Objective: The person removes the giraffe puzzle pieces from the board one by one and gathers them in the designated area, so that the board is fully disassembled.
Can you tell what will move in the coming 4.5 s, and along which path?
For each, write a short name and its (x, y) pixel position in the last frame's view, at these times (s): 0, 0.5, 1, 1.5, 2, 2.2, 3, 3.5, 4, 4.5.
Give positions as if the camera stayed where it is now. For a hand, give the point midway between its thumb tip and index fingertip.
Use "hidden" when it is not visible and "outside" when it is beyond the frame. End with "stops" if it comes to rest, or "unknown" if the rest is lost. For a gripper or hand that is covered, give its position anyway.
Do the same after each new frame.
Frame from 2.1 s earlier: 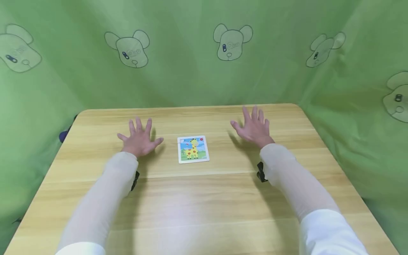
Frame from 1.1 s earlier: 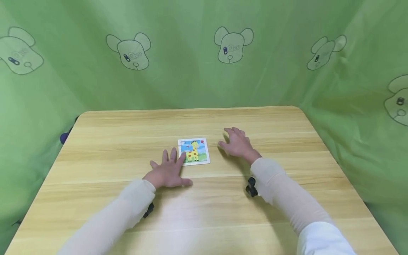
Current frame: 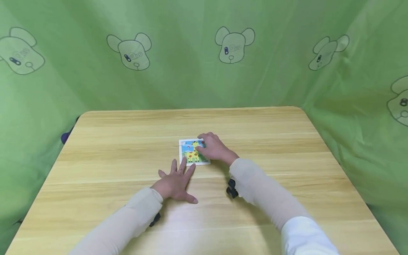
right hand: (207, 142) (200, 143) (196, 144) stops

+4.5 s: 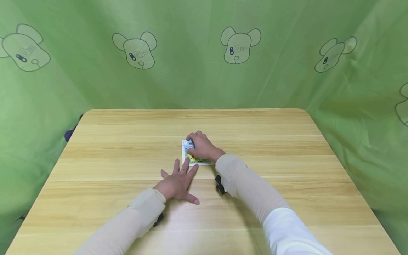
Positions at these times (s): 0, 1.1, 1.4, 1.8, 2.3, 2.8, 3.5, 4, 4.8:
blue sky puzzle piece with white patch: (189, 143) (213, 139) (221, 142) stops
right hand: (197, 145) (221, 139) (230, 141) (232, 141) (233, 141) (231, 138) (216, 139) (207, 143) (201, 145)

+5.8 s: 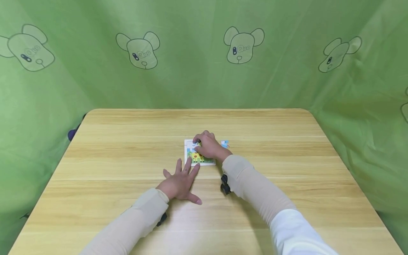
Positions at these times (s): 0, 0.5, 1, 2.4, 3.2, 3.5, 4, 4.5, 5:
giraffe head puzzle piece: (199, 145) (199, 145) (200, 144) (200, 144) (204, 142) (208, 142) (225, 140) (241, 140) (240, 142)
right hand: (204, 145) (206, 143) (207, 143) (207, 142) (213, 142) (218, 141) (234, 139) (249, 139) (249, 141)

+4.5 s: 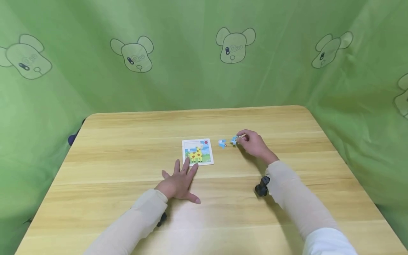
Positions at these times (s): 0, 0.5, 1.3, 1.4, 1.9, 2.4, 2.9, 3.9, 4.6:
right hand: (245, 138) (246, 139) (244, 140) (244, 140) (244, 140) (243, 140) (243, 138) (217, 140) (211, 147)

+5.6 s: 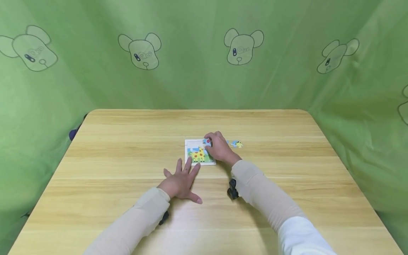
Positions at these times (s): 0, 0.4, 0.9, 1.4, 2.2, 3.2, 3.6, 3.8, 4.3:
blue puzzle piece with red dot: (208, 142) (209, 141) (216, 140) (227, 139) (247, 141) (249, 143) stops
right hand: (215, 142) (216, 141) (223, 139) (234, 137) (254, 140) (259, 142) (259, 142) (259, 142) (255, 139)

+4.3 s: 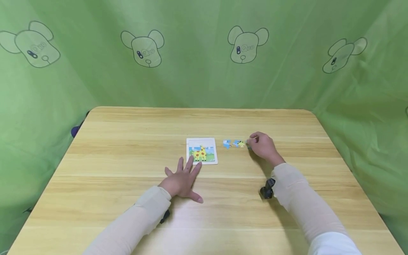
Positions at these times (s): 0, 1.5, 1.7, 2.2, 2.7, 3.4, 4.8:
blue and green puzzle piece: (193, 150) (193, 150) (193, 150) (193, 150) (192, 149) (193, 147) (225, 152)
right hand: (258, 139) (209, 145) (206, 147) (206, 150) (205, 149) (204, 147) (234, 150)

